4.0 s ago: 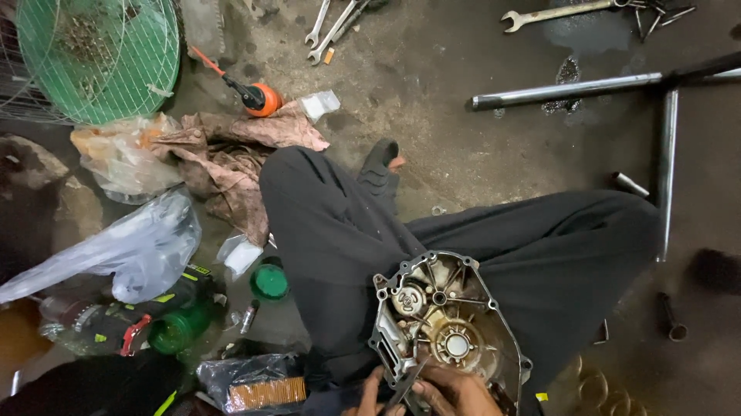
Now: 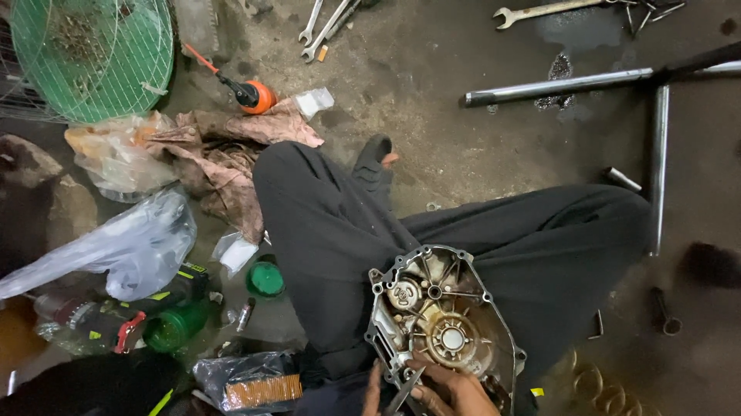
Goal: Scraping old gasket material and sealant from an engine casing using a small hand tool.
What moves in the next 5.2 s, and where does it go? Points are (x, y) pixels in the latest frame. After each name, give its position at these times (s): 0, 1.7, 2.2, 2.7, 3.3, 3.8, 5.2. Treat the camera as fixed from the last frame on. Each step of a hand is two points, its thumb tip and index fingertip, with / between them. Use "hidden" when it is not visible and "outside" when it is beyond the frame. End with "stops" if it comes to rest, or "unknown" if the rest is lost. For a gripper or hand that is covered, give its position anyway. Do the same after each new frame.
left hand: (395, 410)/(389, 386) (395, 408)/(377, 365) stops

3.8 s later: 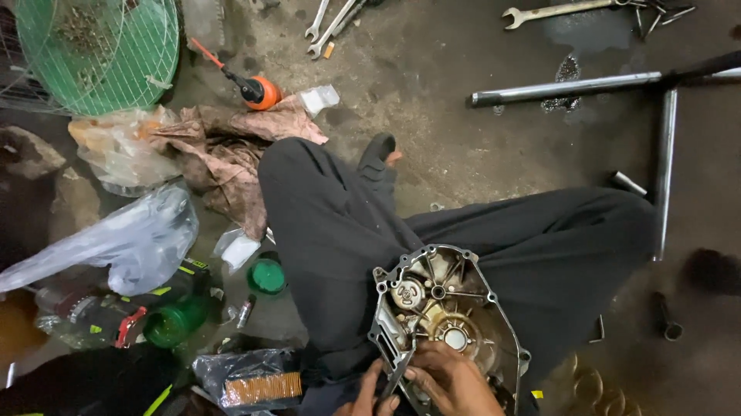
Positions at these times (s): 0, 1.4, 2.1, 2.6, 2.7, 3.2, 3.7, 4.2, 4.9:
thin metal scraper blade: (396, 377) (397, 375) (396, 375) (403, 384) (405, 379) (405, 376) (402, 371) (383, 360) (408, 373)
left hand: (391, 400)/(375, 363) (390, 400)/(378, 362) (387, 398)/(379, 362) (396, 404)/(389, 361) (394, 402)/(385, 360) (396, 398)/(385, 360) (392, 394)/(385, 357) (369, 382)/(368, 349) (396, 398)/(383, 353)
right hand: (409, 377)/(414, 372) (412, 380)/(418, 374) (409, 379)/(419, 380) (414, 386)/(416, 372) (413, 385)/(417, 371) (414, 381)/(423, 372) (410, 378)/(423, 371) (415, 377)/(419, 368) (416, 386)/(391, 293)

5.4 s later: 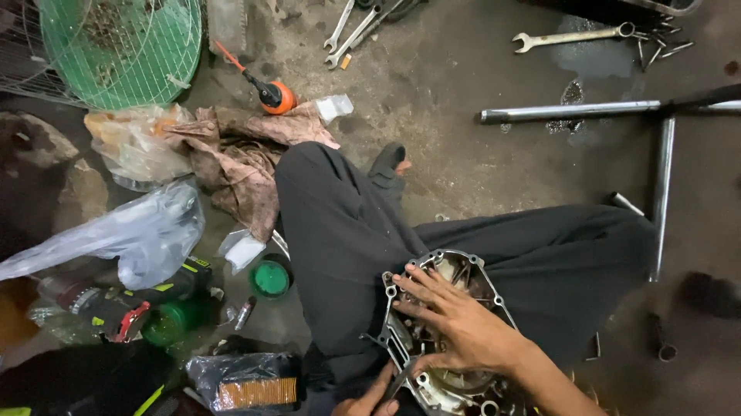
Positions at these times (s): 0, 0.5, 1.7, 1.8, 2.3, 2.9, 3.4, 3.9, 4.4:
thin metal scraper blade: (398, 381) (398, 386) (394, 376) (396, 374) (401, 382) (398, 390) (386, 375) (387, 361) (389, 348)
left hand: (391, 406)/(389, 368) (395, 404)/(389, 366) (391, 394)/(383, 363) (391, 397)/(381, 365) (396, 403)/(383, 362) (390, 400)/(380, 362) (381, 395)/(375, 360) (379, 381)/(354, 337) (374, 369)/(371, 330)
right hand: (412, 378)/(394, 303) (412, 382)/(392, 306) (409, 375)/(393, 294) (409, 377)/(393, 294) (416, 388)/(392, 296) (409, 354)/(395, 287) (411, 354)/(398, 287) (413, 341)/(398, 285) (402, 354)/(396, 278)

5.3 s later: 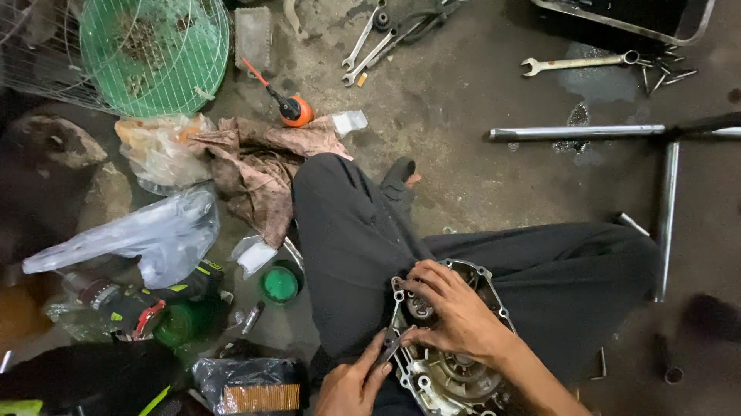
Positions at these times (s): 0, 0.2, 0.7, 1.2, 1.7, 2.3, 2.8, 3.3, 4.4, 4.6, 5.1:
metal engine casing cover: (459, 340) (460, 340) (462, 340) (463, 338) (462, 338) (464, 338) (463, 339) (465, 339) (513, 365) (513, 359) (483, 349)
thin metal scraper blade: (390, 349) (389, 336) (391, 352) (395, 353) (393, 342) (395, 347) (395, 342) (394, 344) (397, 365) (401, 364) (402, 383)
left hand: (380, 368)/(380, 334) (376, 362)/(380, 333) (387, 371)/(386, 335) (391, 373)/(390, 336) (388, 367)/(391, 337) (391, 374)/(390, 339) (390, 368)/(392, 338) (387, 370)/(394, 339) (371, 383)/(371, 318) (386, 380)/(389, 330) (386, 397)/(386, 352)
right hand: (403, 344)/(399, 283) (402, 340)/(403, 285) (410, 342)/(406, 283) (408, 345)/(403, 284) (403, 334)/(405, 282) (406, 344)/(403, 284) (404, 342)/(404, 284) (407, 341)/(405, 284) (470, 373)/(434, 310) (464, 345)/(442, 295) (427, 408)/(432, 360)

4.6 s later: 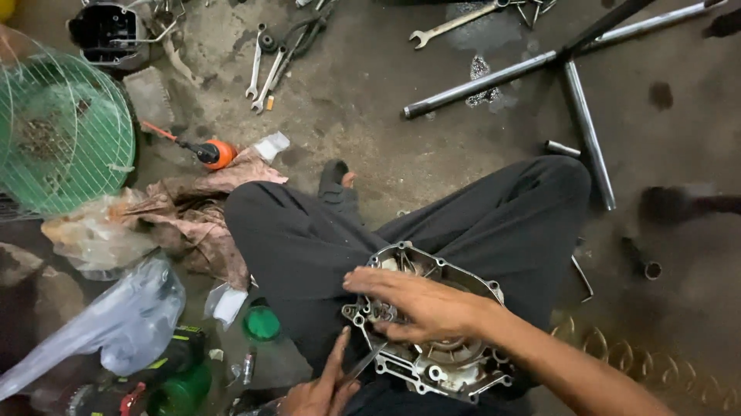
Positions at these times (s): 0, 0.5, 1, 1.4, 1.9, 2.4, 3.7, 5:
metal engine casing cover: (431, 322) (416, 321) (420, 321) (426, 316) (438, 310) (406, 265) (399, 296) (401, 287)
thin metal scraper blade: (361, 364) (364, 382) (371, 379) (374, 375) (291, 300) (287, 298) (350, 317) (383, 348)
left hand: (351, 386)/(340, 336) (352, 402)/(340, 359) (360, 396)/(322, 334) (365, 391)/(334, 336) (283, 337)/(298, 319) (282, 340)/(288, 310) (345, 341)/(358, 332) (379, 365)/(391, 369)
right hand: (384, 327)/(350, 287) (379, 399)/(374, 350) (377, 391)/(377, 362) (392, 387)/(381, 351) (407, 364)/(399, 341) (427, 326)/(402, 307) (387, 356)/(336, 334) (384, 355)/(346, 332)

